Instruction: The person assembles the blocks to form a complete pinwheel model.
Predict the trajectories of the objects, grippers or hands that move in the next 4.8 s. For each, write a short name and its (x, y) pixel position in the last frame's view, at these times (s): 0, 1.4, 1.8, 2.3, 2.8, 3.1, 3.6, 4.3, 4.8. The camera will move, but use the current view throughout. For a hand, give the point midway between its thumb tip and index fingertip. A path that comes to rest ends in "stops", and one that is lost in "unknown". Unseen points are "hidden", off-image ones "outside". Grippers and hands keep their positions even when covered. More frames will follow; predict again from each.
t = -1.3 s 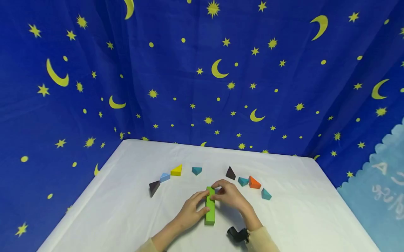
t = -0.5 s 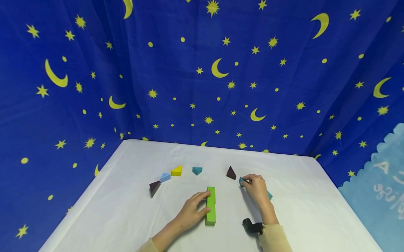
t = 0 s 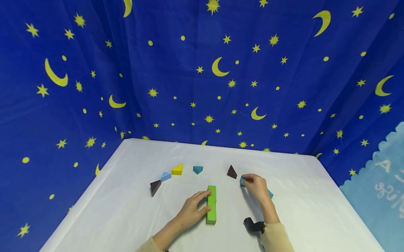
small teal triangular block: (242, 182) (212, 182) stops
dark brown triangular block: (232, 172) (232, 172) (232, 172) (232, 172) (230, 170) (229, 170) (227, 171) (220, 176) (215, 180)
right hand: (241, 179) (212, 177) (211, 180) (218, 172) (230, 170) (229, 169) (229, 170) (221, 175) (216, 177)

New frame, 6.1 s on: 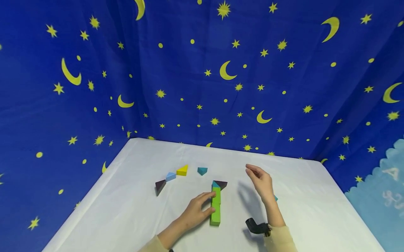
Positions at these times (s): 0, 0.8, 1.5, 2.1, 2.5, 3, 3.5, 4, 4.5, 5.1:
small teal triangular block: (276, 198) (276, 198) (271, 196) (256, 174) (242, 169) (232, 168) (220, 171) (215, 175) (216, 177) (216, 179)
right hand: (245, 168) (274, 192) (272, 195) (256, 175) (242, 169) (231, 167) (219, 172) (214, 175) stops

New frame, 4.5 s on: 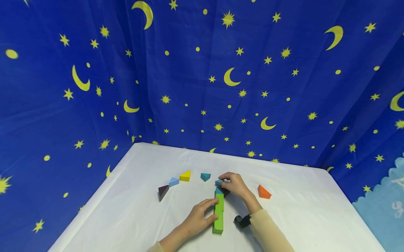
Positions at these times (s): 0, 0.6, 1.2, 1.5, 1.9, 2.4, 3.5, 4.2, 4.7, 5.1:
orange triangular block: (264, 193) (264, 193) (264, 193) (264, 193) (264, 192) (264, 192) (259, 191) (251, 183) (227, 172) (222, 176)
right hand: (218, 182) (219, 183) (218, 183) (218, 183) (241, 171) (266, 185) (262, 188) (254, 180) (230, 168) (223, 172)

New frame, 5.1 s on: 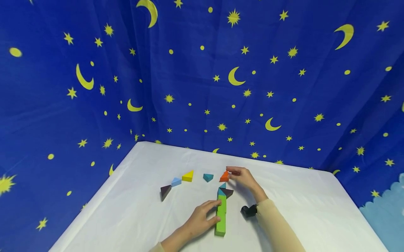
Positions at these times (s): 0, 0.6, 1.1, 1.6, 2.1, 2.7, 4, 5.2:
right hand: (226, 173) (221, 174) (220, 176) (225, 170) (226, 201) (221, 211) stops

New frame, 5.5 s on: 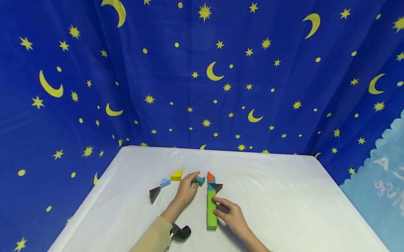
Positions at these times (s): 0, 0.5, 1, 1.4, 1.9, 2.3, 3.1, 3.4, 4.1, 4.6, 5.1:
yellow triangular block: (177, 176) (177, 176) (177, 176) (177, 176) (177, 176) (177, 176) (177, 176) (177, 176) (179, 173) (182, 174) (191, 183)
left hand: (197, 178) (200, 180) (200, 177) (201, 178) (199, 178) (201, 178) (200, 174) (200, 173) (181, 169) (184, 172) (188, 175)

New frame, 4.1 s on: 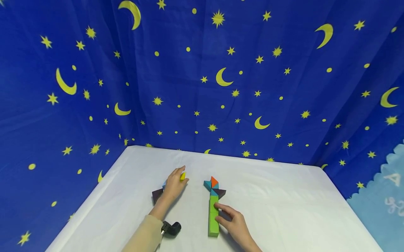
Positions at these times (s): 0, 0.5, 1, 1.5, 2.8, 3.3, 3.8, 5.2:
yellow triangular block: (182, 176) (185, 178) (194, 187) (192, 186) (199, 188) (204, 186) stops
left hand: (185, 172) (187, 175) (192, 179) (190, 181) (197, 185) (201, 183) (202, 183) (164, 179)

